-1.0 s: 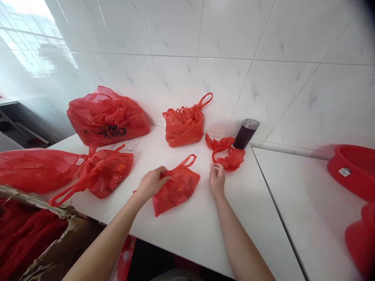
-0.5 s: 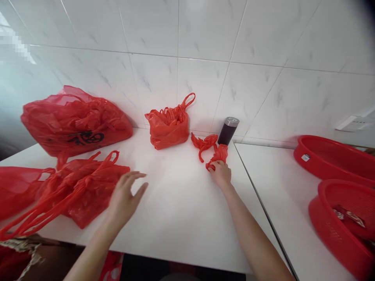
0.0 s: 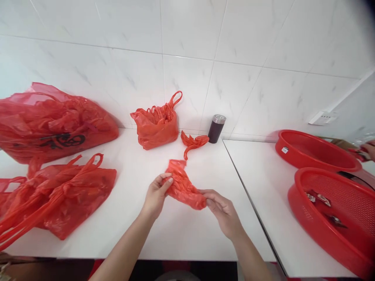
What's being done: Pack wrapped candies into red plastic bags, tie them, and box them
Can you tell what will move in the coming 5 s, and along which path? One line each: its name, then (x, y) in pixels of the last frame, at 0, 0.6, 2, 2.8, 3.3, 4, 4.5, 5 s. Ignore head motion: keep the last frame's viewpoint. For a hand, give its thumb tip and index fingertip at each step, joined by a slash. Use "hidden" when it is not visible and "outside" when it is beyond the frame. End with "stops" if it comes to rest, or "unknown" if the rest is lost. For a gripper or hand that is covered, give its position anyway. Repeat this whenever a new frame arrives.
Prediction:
red plastic bag: (184, 187) (191, 189) (213, 258) (225, 192) (215, 246) (216, 235) (235, 220) (234, 218)
red plastic colander basket: (335, 219) (335, 219) (335, 219) outside (294, 189) (291, 184) stops
handful of red wrapped candies: (318, 198) (318, 198) (318, 198) (318, 198) (318, 198) (245, 172) (255, 169) (212, 192)
left hand: (173, 178)/(172, 176) (169, 191)/(170, 195) (193, 223)/(180, 228) (184, 182)/(190, 171) (174, 229)/(182, 201) (175, 200)/(180, 183) (188, 174)/(190, 158) (198, 182)/(207, 173)
right hand: (207, 200)/(199, 199) (205, 179)/(203, 176) (246, 249)/(238, 256) (303, 195)/(305, 184) (246, 170)/(246, 160) (241, 180)/(239, 168) (255, 170)/(254, 169) (214, 205)/(209, 202)

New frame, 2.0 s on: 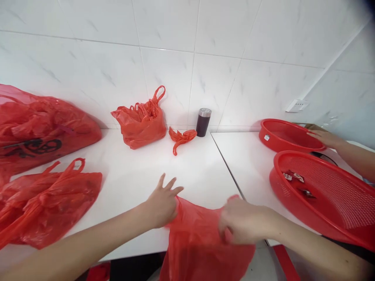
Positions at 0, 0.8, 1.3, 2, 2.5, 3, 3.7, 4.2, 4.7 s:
red plastic bag: (202, 242) (206, 180) (194, 228) (197, 219) (215, 203) (213, 201) (204, 197) (207, 197) (210, 198)
red plastic colander basket: (325, 199) (337, 197) (270, 170) (268, 166) stops
handful of red wrapped candies: (294, 176) (294, 176) (294, 176) (232, 161) (240, 157) (199, 183) (196, 195) stops
few red wrapped candies: (306, 193) (306, 193) (306, 193) (306, 193) (306, 193) (306, 193) hidden hidden (228, 164)
left hand: (183, 214)/(170, 220) (168, 176)/(175, 165) (157, 220)/(166, 193) (158, 193)/(164, 177) (171, 167)/(173, 152) (181, 174)/(190, 165) (157, 195)/(153, 172) unknown
right hand: (231, 229)/(225, 237) (278, 175)/(281, 166) (230, 158)/(230, 150) (228, 169)/(226, 159) (239, 158)/(238, 157) (200, 194)/(196, 192) unknown

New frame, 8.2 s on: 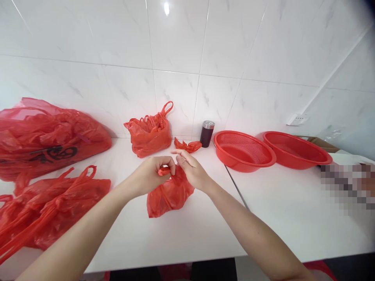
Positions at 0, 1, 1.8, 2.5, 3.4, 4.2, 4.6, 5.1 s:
red plastic bag: (170, 194) (174, 193) (176, 189) (177, 196) (175, 197) (183, 194) (158, 194) (104, 194)
left hand: (168, 173)/(172, 175) (162, 178)/(166, 181) (165, 178)/(161, 177) (170, 183)/(170, 186) (166, 183)/(170, 179) (169, 176)/(170, 166) (149, 186)/(149, 188) (149, 192)/(151, 187)
right hand: (178, 155)/(171, 153) (180, 185)/(187, 183) (191, 180)/(194, 184) (188, 179)/(188, 179) (186, 181)/(191, 184) (202, 167)/(204, 170) (201, 159)/(201, 159) (194, 161)/(192, 159)

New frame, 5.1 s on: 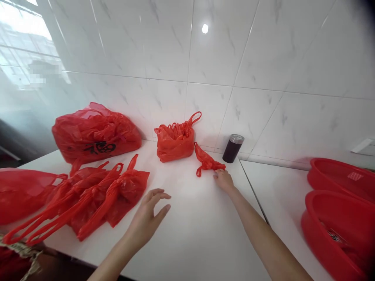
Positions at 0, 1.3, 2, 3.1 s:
red plastic bag: (209, 162) (225, 196) (211, 232) (242, 201)
left hand: (167, 202)/(169, 196) (191, 196)/(190, 198) (173, 190)/(173, 188) (194, 200)/(215, 190)
right hand: (215, 175)/(213, 172) (258, 200)/(262, 205) (234, 214)/(237, 209) (284, 228)/(286, 202)

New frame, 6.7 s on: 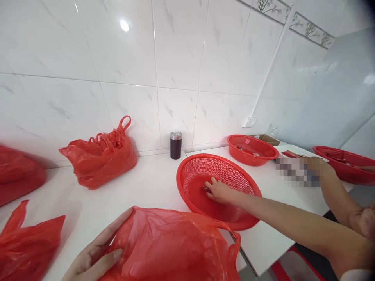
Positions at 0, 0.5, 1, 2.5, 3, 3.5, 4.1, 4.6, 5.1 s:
red plastic bag: hidden (181, 257) (167, 280) (118, 273) (142, 255) (136, 263) (131, 241) (135, 254) (115, 263)
handful of red wrapped candies: (209, 189) (208, 173) (154, 272) hidden hidden hidden hidden hidden hidden
right hand: (207, 195)/(206, 188) (202, 171)/(197, 167) (172, 253)/(157, 238) (178, 173)/(185, 164) unknown

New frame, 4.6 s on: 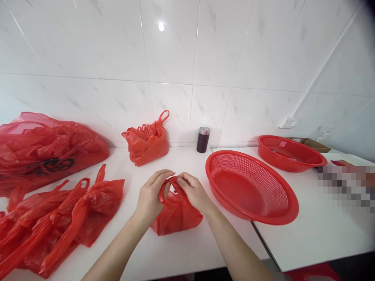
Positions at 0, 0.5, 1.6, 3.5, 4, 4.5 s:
red plastic bag: (176, 212) (159, 216) (163, 205) (105, 228) (105, 228) (115, 225)
left hand: (168, 183)/(175, 176) (134, 211)/(140, 210) (142, 196)/(142, 204) unknown
right hand: (178, 177)/(175, 185) (184, 179)/(182, 186) (192, 178)/(190, 182) unknown

